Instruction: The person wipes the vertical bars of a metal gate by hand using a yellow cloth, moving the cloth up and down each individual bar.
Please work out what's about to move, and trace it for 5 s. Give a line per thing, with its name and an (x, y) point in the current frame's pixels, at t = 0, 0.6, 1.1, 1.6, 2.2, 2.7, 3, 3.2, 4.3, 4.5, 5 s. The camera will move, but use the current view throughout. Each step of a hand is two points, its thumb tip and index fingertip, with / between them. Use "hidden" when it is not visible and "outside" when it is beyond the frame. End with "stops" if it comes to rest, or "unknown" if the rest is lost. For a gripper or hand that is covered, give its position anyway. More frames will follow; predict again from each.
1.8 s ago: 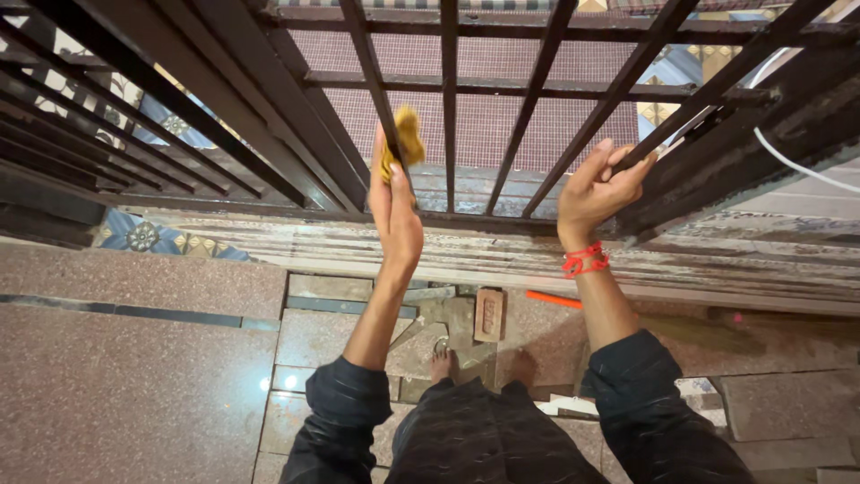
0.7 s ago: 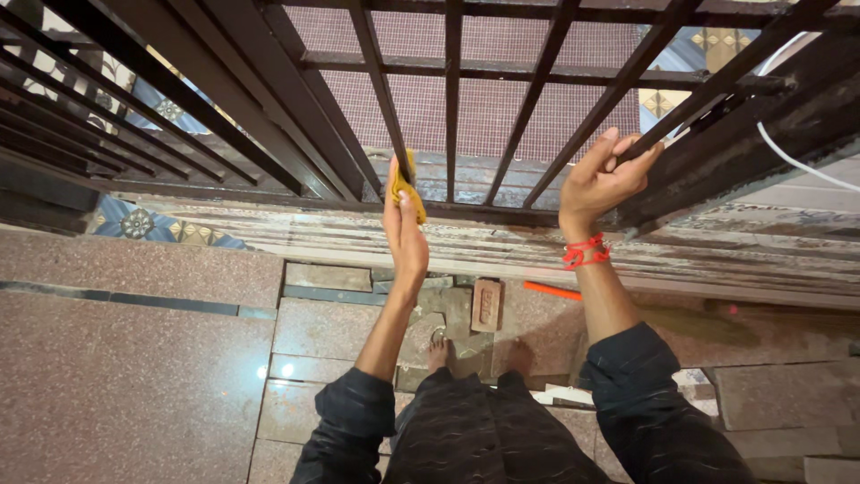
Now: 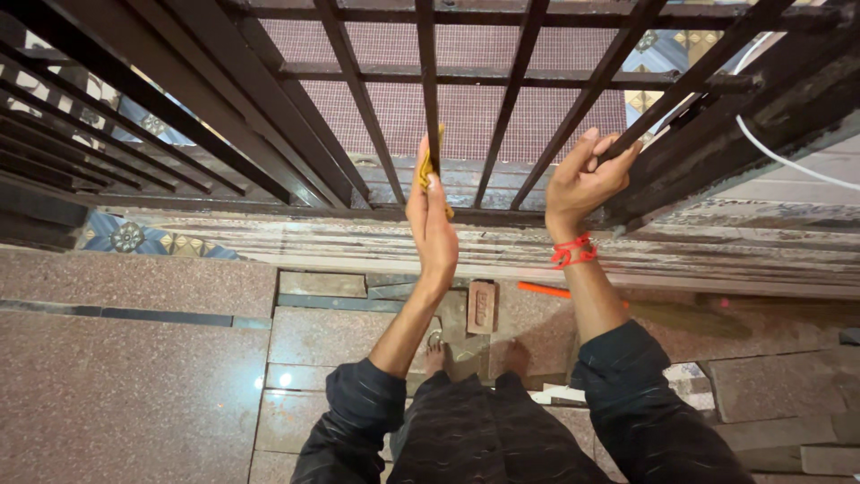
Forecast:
yellow cloth: (429, 167) (436, 126) (442, 174) (437, 176) (435, 110) (431, 160) (427, 195) (430, 197) (425, 137) (430, 154) (432, 182)
left hand: (430, 177)/(423, 138) (439, 149)/(408, 93) (439, 197)/(427, 162) (436, 189)/(434, 162) (416, 130)/(411, 86) (427, 183)/(411, 144) (429, 213)/(418, 179) (427, 216)/(418, 185) (415, 162)/(404, 115) (420, 177)/(415, 141) (424, 197)/(424, 174)
right hand: (595, 131)/(603, 143) (597, 130)/(602, 144) (596, 131)/(607, 136) (588, 131)/(596, 148) (541, 175)/(549, 182) (531, 180)/(529, 173) (523, 189)/(512, 191) stops

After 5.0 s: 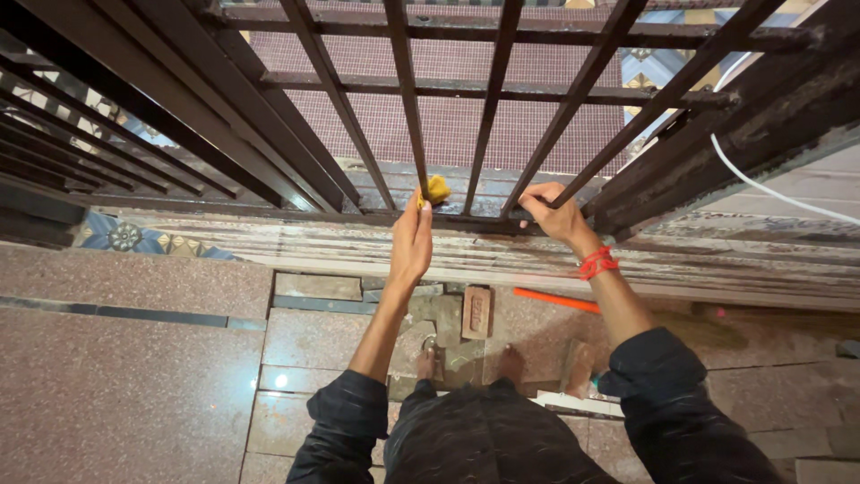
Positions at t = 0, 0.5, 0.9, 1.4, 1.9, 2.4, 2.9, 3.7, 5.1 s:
yellow cloth: (434, 190) (434, 128) (440, 124) (439, 171) (423, 203) (451, 211) (468, 183) (490, 138) (482, 134)
left hand: (425, 204)/(426, 182) (416, 154)/(408, 113) (419, 143)/(407, 98) (427, 188)/(416, 150) (430, 217)/(416, 186) (462, 225)/(438, 192) (477, 203)/(459, 166) (484, 167)/(468, 115) (472, 162)/(471, 110)

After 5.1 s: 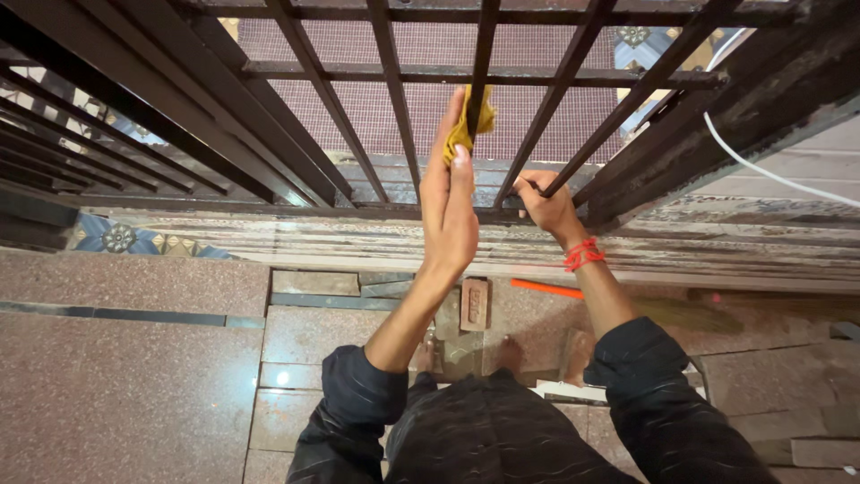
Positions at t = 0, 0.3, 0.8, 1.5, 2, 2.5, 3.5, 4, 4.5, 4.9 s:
yellow cloth: (468, 124) (464, 123) (474, 119) (466, 172) (458, 189) (476, 112) (463, 191) (492, 214) (514, 163) (523, 131)
left hand: (459, 152)/(456, 100) (456, 150)/(440, 103) (464, 146)/(457, 98) (457, 197)/(457, 163) (461, 205)/(453, 171) (465, 142)/(459, 90) (463, 214)/(454, 177) (494, 242)/(482, 203) (516, 184)/(509, 138) (516, 150)/(505, 89)

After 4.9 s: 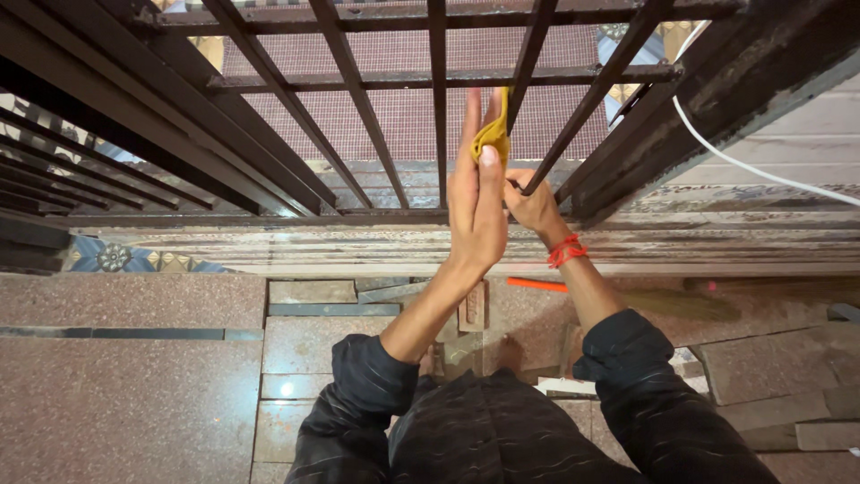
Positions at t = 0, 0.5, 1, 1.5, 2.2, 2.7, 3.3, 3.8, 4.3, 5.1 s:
yellow cloth: (493, 133) (499, 134) (497, 153) (479, 202) (489, 177) (509, 125) (499, 159) (483, 197) (488, 169) (508, 128)
left hand: (487, 152)/(474, 93) (494, 152)/(497, 100) (495, 174)/(489, 123) (480, 218)/(476, 188) (485, 196)/(484, 157) (510, 151)/(502, 97) (500, 182)/(492, 131) (486, 208)/(480, 177) (490, 186)/(486, 148) (511, 154)/(494, 95)

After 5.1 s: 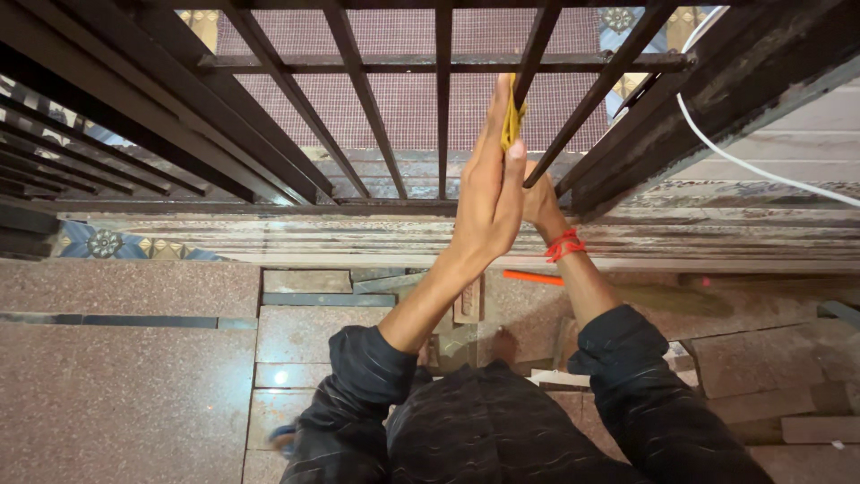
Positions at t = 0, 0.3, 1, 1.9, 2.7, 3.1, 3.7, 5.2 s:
yellow cloth: (512, 118) (496, 148) (463, 209) (437, 156) (441, 110) (444, 139) (446, 180) (447, 126)
left hand: (515, 144)/(498, 83) (500, 178)/(484, 126) (448, 213)/(458, 193) (435, 176)/(436, 148) (440, 139)/(424, 83) (442, 168)/(430, 121) (439, 195)/(437, 169) (442, 160)/(424, 107)

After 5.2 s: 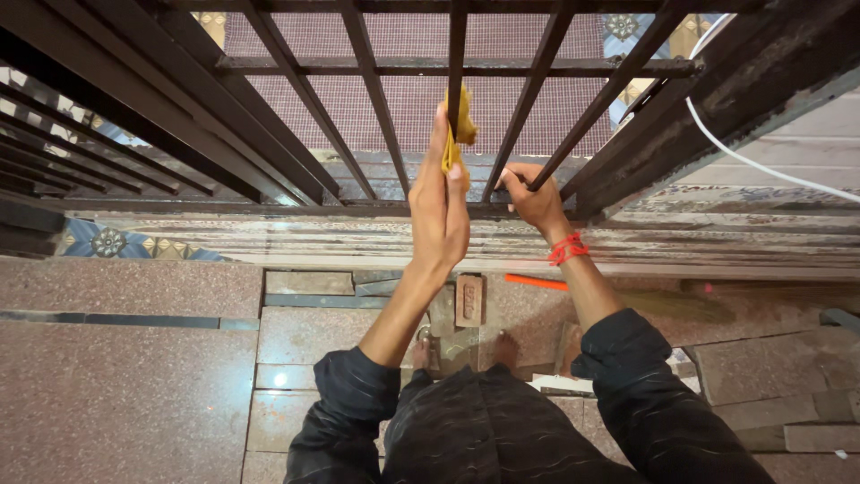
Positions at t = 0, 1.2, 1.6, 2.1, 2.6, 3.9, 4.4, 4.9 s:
yellow cloth: (457, 128) (465, 135) (461, 104) (456, 105) (461, 100) (463, 132) (470, 117) (466, 134)
left hand: (451, 162)/(434, 109) (448, 155)/(446, 118) (434, 126)/(433, 80) (432, 129)/(438, 103) (451, 138)/(437, 93) (456, 140)/(442, 126) (464, 117)/(443, 102) (462, 135)/(445, 126)

